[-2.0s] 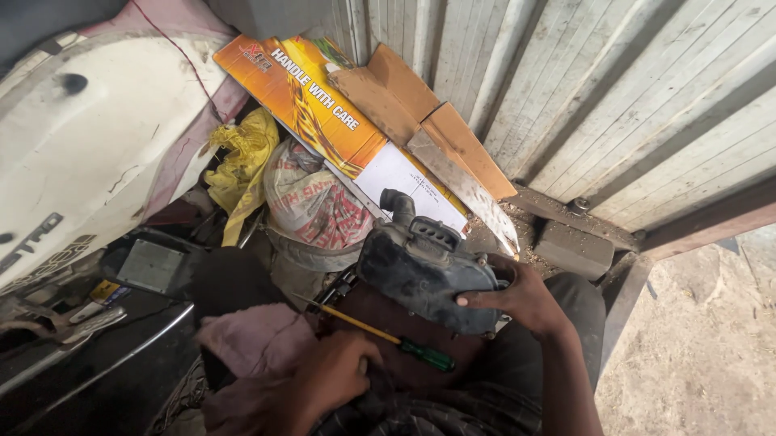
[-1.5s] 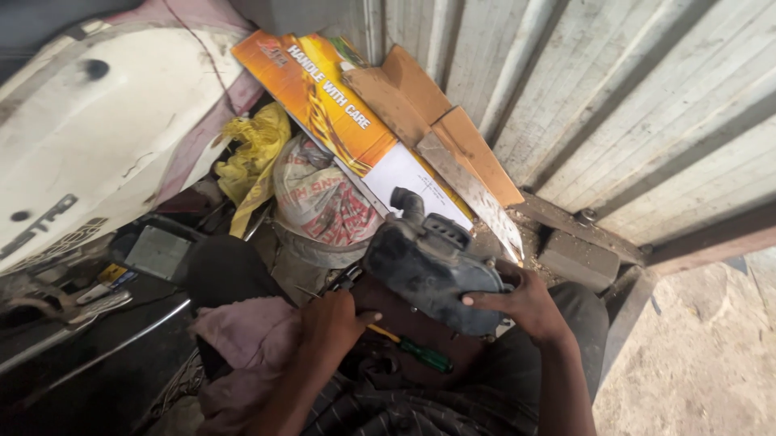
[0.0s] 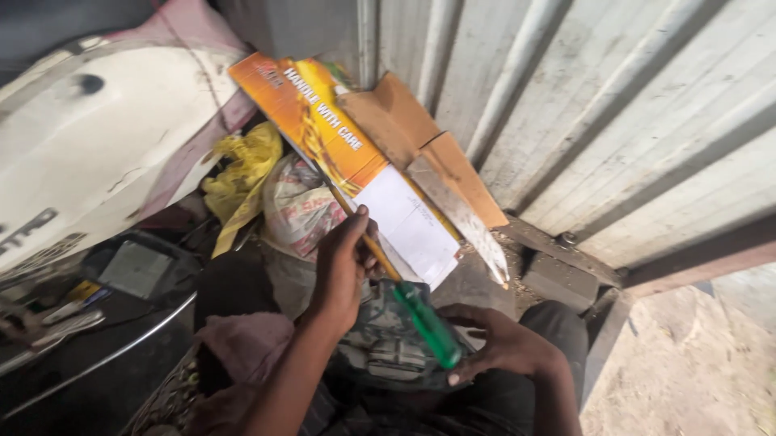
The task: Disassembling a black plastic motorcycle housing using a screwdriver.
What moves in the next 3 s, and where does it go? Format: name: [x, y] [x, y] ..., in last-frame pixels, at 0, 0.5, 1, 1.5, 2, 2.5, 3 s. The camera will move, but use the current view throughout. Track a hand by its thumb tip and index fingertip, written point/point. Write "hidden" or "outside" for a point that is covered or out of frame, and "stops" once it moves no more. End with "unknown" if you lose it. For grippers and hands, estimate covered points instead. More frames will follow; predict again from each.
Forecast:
black plastic motorcycle housing: [394, 339] [432, 347] stops
green-handled screwdriver with yellow shaft: [378, 257] [446, 233] [533, 244] [546, 258] [518, 274] [532, 201] [348, 275]
left hand: [360, 213]/[372, 236] [418, 201]/[430, 226] [475, 262]/[507, 227] [450, 273]/[489, 247] [421, 275]/[466, 260] [489, 268]/[482, 213] [324, 293]/[327, 263]
right hand: [453, 382]/[440, 313] [450, 297]/[447, 289] [518, 268]/[524, 246] [520, 272]/[531, 242] [483, 291]/[481, 261] [466, 262]/[473, 244] [406, 372]/[399, 231]

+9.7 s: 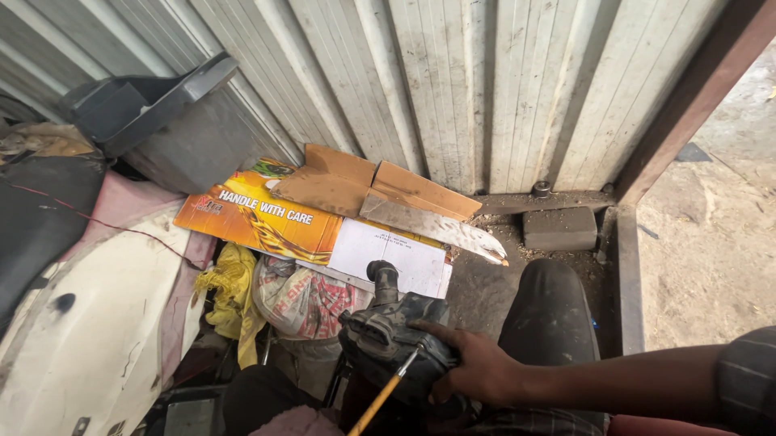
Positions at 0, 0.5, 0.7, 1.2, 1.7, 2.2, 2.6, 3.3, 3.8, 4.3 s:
black plastic motorcycle housing: [394, 345] [399, 338] [401, 334] [375, 327] [387, 321] [392, 324] [395, 323] [392, 331] [388, 336] [390, 348]
green-handled screwdriver with yellow shaft: hidden [322, 358] [332, 324] [315, 260] [359, 237] [380, 233] [406, 229] [410, 241] [412, 252] [346, 309]
right hand: [440, 400]/[413, 324] [430, 359]/[437, 310] [432, 357]/[436, 306] [413, 338]/[403, 316] [433, 332]/[426, 331] [432, 329]/[430, 333] [433, 338]/[426, 343] [434, 332]/[426, 340] [430, 340]/[422, 346] [428, 362]/[422, 328]

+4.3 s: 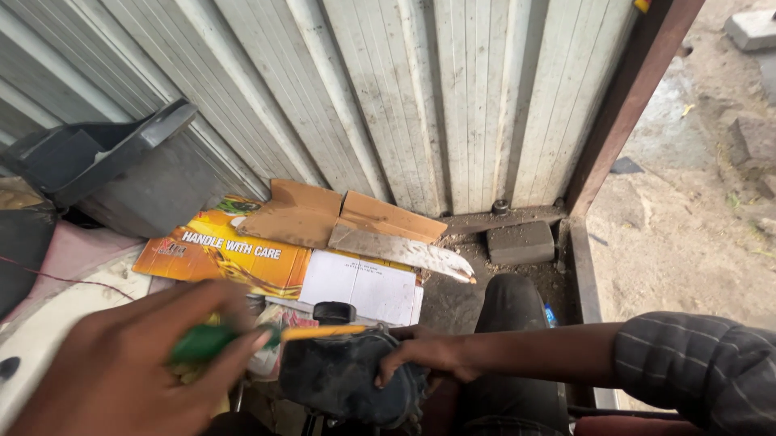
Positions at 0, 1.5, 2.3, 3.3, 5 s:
green-handled screwdriver with yellow shaft: [285, 335] [246, 368] hidden [256, 422] hidden
left hand: [268, 315]/[260, 266] [192, 409]/[219, 353] unknown
right hand: [384, 380]/[381, 347] [373, 382]/[378, 339] [381, 402]/[369, 345] [388, 397]/[375, 347] unknown

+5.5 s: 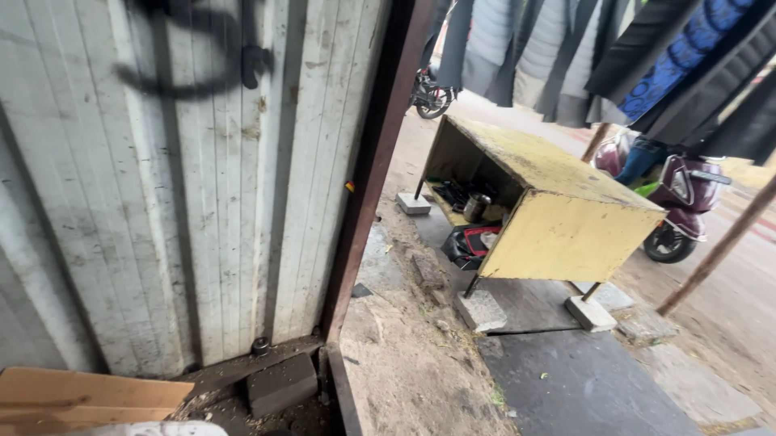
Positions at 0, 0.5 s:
right hand: outside/[281, 430] outside

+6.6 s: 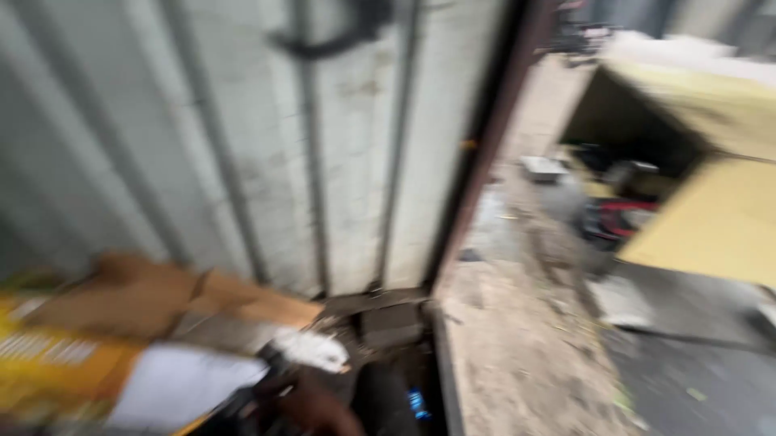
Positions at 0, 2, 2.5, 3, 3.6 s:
black plastic motorcycle housing: [249, 409] hidden hidden [216, 406] outside
green-handled screwdriver with yellow shaft: [190, 426] hidden hidden hidden [94, 430]
right hand: [261, 405]/[255, 399] [268, 325]/[266, 307] unknown

